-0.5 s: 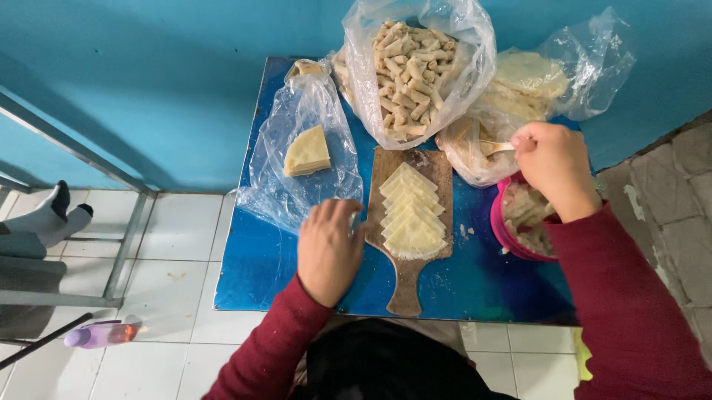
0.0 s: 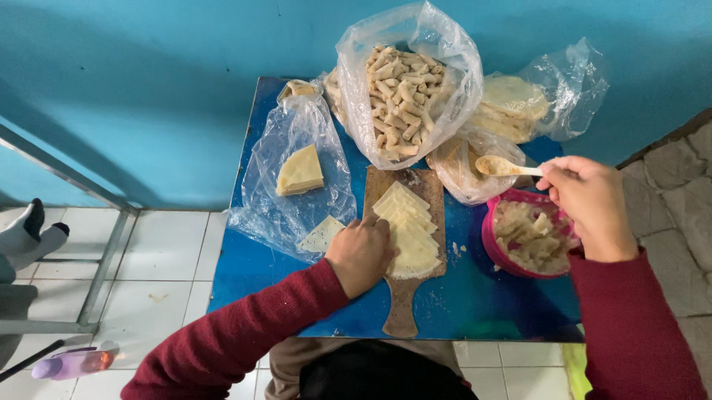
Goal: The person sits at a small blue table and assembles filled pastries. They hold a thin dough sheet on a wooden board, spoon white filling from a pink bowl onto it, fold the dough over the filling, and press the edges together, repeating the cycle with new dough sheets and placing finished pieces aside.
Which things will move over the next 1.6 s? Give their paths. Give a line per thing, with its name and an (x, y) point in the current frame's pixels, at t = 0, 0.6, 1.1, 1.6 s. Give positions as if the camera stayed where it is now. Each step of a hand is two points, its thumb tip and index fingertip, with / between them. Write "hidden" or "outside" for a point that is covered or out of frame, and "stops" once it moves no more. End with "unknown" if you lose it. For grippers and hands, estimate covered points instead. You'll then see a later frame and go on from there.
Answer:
small plastic spoon: (510, 168) (484, 154) (514, 148) (511, 152)
small clear plastic bag of tan powder: (472, 168) (465, 165) (484, 157) (484, 158)
left hand: (395, 251)/(381, 239) (468, 156)/(436, 140) (473, 135)/(457, 128) (466, 148)/(460, 122)
right hand: (545, 166)/(538, 168) (485, 154)/(484, 147) (524, 145)/(522, 146) (521, 146)/(521, 145)

